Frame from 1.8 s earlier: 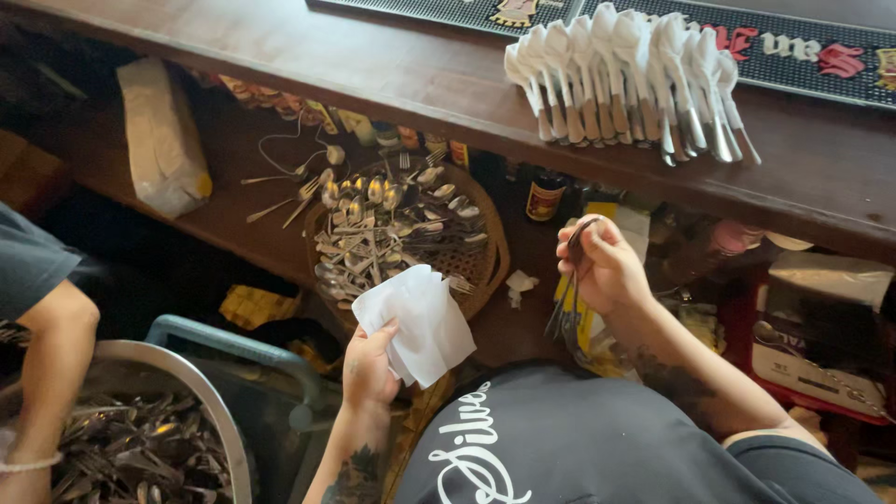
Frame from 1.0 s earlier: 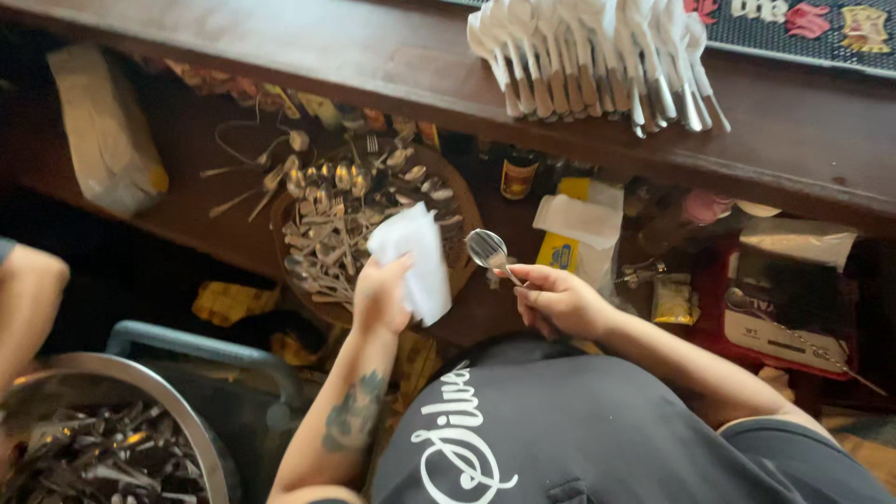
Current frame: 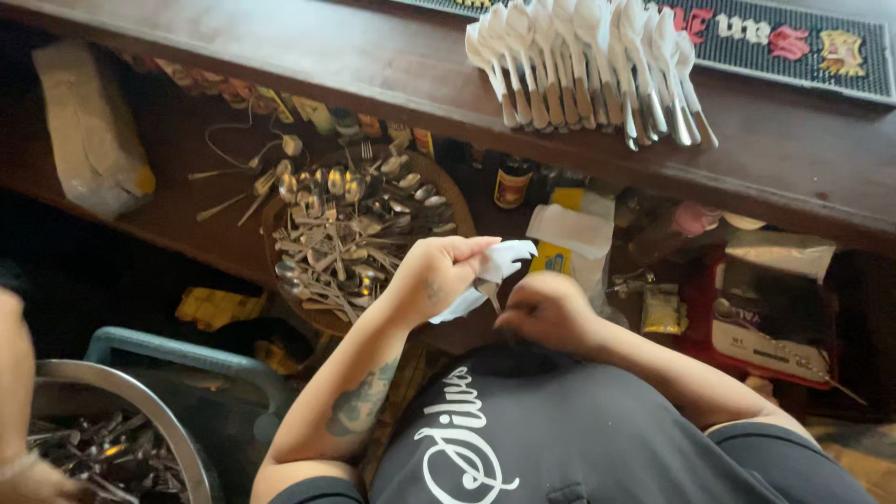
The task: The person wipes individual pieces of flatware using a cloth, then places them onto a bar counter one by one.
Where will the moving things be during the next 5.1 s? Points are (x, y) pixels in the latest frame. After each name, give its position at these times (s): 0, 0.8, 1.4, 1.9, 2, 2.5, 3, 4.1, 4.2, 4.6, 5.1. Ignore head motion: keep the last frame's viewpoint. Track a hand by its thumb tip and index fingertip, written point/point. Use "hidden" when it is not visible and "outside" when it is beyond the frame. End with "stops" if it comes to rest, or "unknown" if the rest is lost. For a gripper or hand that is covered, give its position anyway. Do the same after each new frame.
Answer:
nested metal spoon and fork pair: (497, 305) (507, 318) (514, 323) (520, 313) (520, 318) (520, 309) (520, 312) (494, 297) (490, 287) (496, 271) (501, 275)
white paper napkin: (487, 274) (494, 294) (500, 288) (493, 294) (498, 289) (521, 288) (515, 289) (480, 279) (474, 269) (461, 250) (464, 253)
left hand: (483, 257)/(498, 241) (496, 265)/(503, 212) (502, 270)/(512, 205) (499, 276)/(517, 259) (496, 261)/(514, 253) (509, 308)/(518, 298) (461, 357)/(486, 339) (486, 269)/(496, 270) (477, 262)/(487, 258) (456, 241)/(458, 225) (465, 253)/(476, 226)
right hand: (500, 322)/(514, 310) (525, 281)/(522, 276) (525, 282)/(526, 252) (522, 250)/(528, 247) (523, 250)/(529, 248) (525, 261)/(536, 248) (520, 265)/(529, 250) (495, 330)/(481, 307) (496, 316)/(490, 275) (519, 278)/(514, 303) (514, 278)/(513, 293)

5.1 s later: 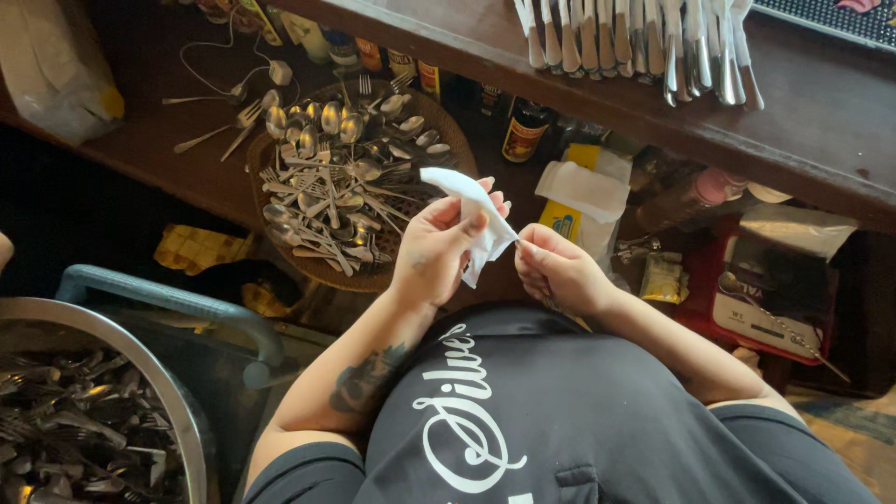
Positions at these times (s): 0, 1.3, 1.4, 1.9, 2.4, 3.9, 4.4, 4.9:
nested metal spoon and fork pair: (511, 238) (503, 222) (504, 223) (501, 235) (488, 228) (525, 220) (606, 169) (754, 18)
white paper napkin: (473, 213) (454, 190) (451, 196) (448, 200) (442, 186) (462, 184) (531, 125) outside
left hand: (475, 213)/(487, 183) (483, 211)/(491, 208) (485, 216)/(492, 212) (484, 216)/(488, 219) (477, 212)/(484, 215) (512, 221)/(519, 222) (533, 234)/(545, 214) (480, 263)/(480, 246)
right hand: (525, 241)/(523, 257) (525, 259)/(524, 270) (524, 246)/(532, 257) (533, 241)/(526, 276) (512, 250)/(508, 264) (524, 235)/(528, 240) (582, 203)/(589, 200) (730, 43)/(745, 40)

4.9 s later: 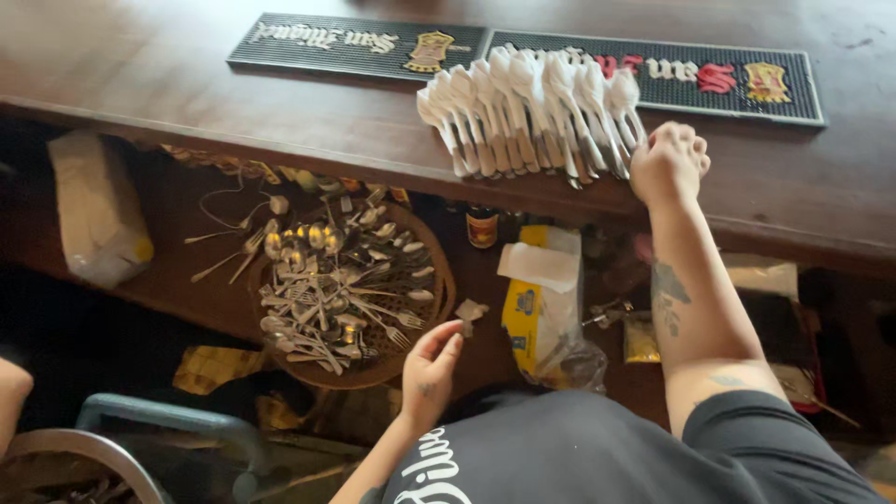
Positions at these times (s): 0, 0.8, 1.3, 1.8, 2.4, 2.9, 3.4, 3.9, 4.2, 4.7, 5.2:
nested metal spoon and fork pair: (633, 123) (625, 150) stops
small bunch of white paper napkins: (538, 266) (538, 266) (538, 266) (538, 266) (538, 266) (538, 266) (534, 260) (436, 286) (425, 288) (425, 294) (420, 298)
left hand: (457, 336)/(458, 321) (465, 344)/(467, 331) (446, 350)/(451, 337) (450, 346)/(455, 333) (454, 349)/(459, 336) (454, 347)/(458, 332) (455, 345)/(460, 331) (465, 317)/(463, 294) (459, 324)/(440, 273) (445, 320)/(423, 272) (452, 323)/(428, 274)
right hand: (646, 136)/(658, 132) (550, 267)/(544, 243) (569, 271)/(560, 258) (573, 270)/(559, 260) (573, 273)/(560, 262) (570, 272)/(560, 261) (567, 257)/(561, 252) (489, 300)/(483, 290) (468, 305)/(474, 280) (475, 299)/(477, 283) (467, 304)/(478, 286)

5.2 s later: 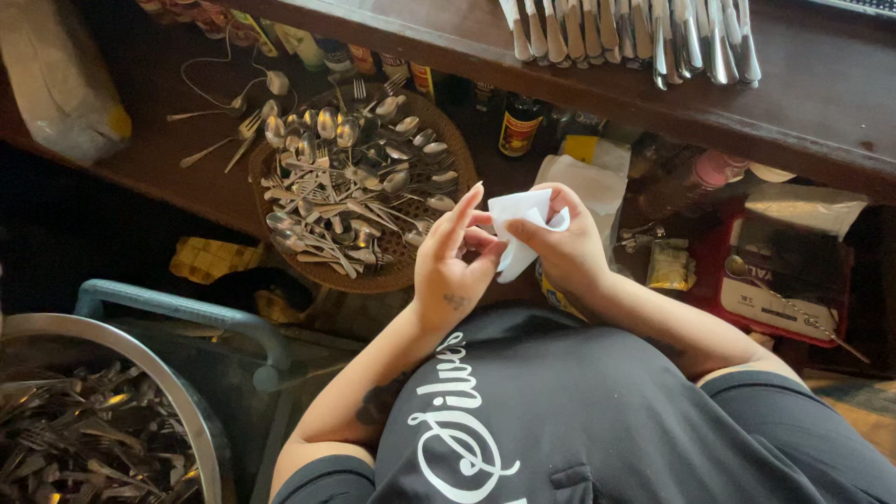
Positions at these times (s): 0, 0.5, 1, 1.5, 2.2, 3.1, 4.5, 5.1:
small bunch of white paper napkins: (521, 230) (509, 237) (449, 214) (486, 239) (487, 244) (454, 226) (300, 296) (244, 376)
left hand: (499, 247)/(478, 189) (474, 235)/(452, 186) (407, 199)/(428, 189) (445, 216)/(470, 189) (449, 218)/(478, 201) (428, 221)/(413, 173) (266, 318)/(218, 301) (212, 396)/(168, 373)
right hand: (513, 224)/(524, 203) (518, 218)/(525, 204) (526, 204)/(525, 193) (496, 224)/(501, 206) (492, 229)/(499, 209) (486, 233)/(483, 222) (464, 196)/(466, 190) (396, 165)/(408, 168)

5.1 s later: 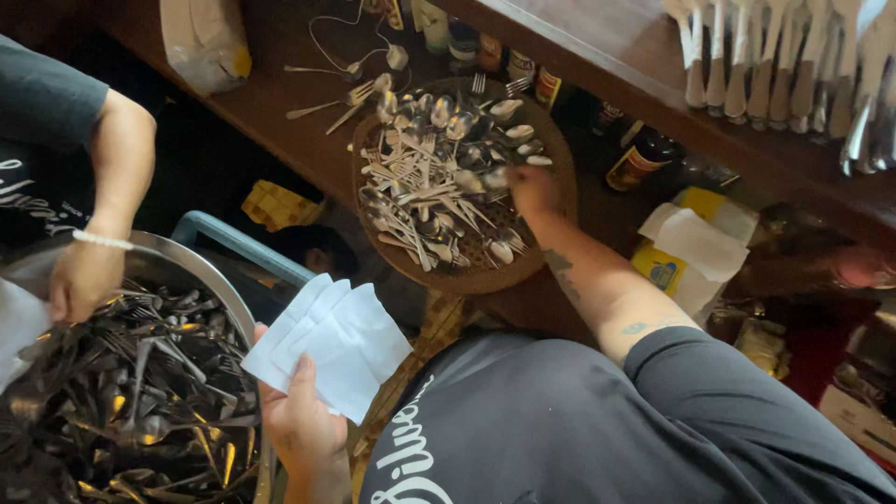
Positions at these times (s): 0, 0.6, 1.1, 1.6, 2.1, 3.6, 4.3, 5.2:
small bunch of white paper napkins: (330, 346) (317, 344) (320, 350) (330, 371) (382, 354) (454, 325) (442, 291) (495, 287)
nested metal spoon and fork pair: (490, 179) (533, 165) (540, 187) (535, 190) (668, 212) (636, 315) (560, 310) (552, 330)
left hand: (301, 358)/(266, 323) (292, 360)/(265, 321) (300, 365)/(279, 323) (310, 381)/(282, 339) (373, 352)/(350, 311) (437, 319)/(437, 291) (408, 290)/(406, 262) (485, 274)/(495, 251)
right hand: (504, 170)/(514, 175) (583, 139)/(588, 136) (558, 174)/(552, 161) (531, 190)/(543, 189) (659, 203)/(680, 204) (660, 279)/(645, 265) (569, 328)/(537, 310) (550, 334)/(521, 301)

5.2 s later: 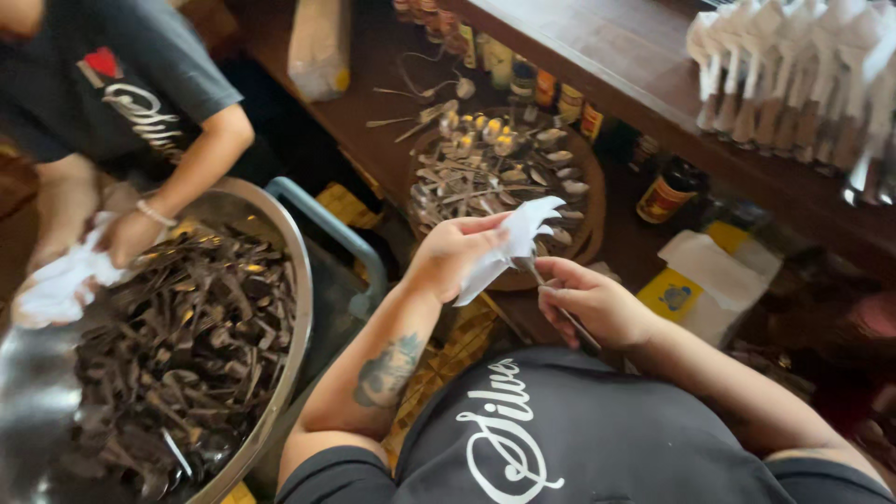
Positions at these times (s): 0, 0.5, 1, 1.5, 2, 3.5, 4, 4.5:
small bunch of white paper napkins: (508, 245) (503, 258) (518, 263) (477, 283) (492, 291) (498, 283) (524, 283) (535, 289)
nested metal spoon and fork pair: (549, 294) (519, 301) (509, 299) (507, 302) (508, 302) (524, 298) (529, 313) (542, 312)
left hand: (501, 227)/(516, 217) (504, 250)/(517, 222) (498, 256)/(497, 178) (491, 262)/(496, 180) (505, 254)/(511, 183) (491, 244)/(517, 233) (508, 316)/(522, 296) (510, 340)/(529, 320)
right hand: (546, 295)/(529, 268) (535, 272)/(554, 257) (539, 268)/(523, 230) (527, 283)/(499, 260) (584, 283)/(596, 231) (523, 247)/(534, 241) (524, 256)/(543, 242) (535, 267)/(549, 246)

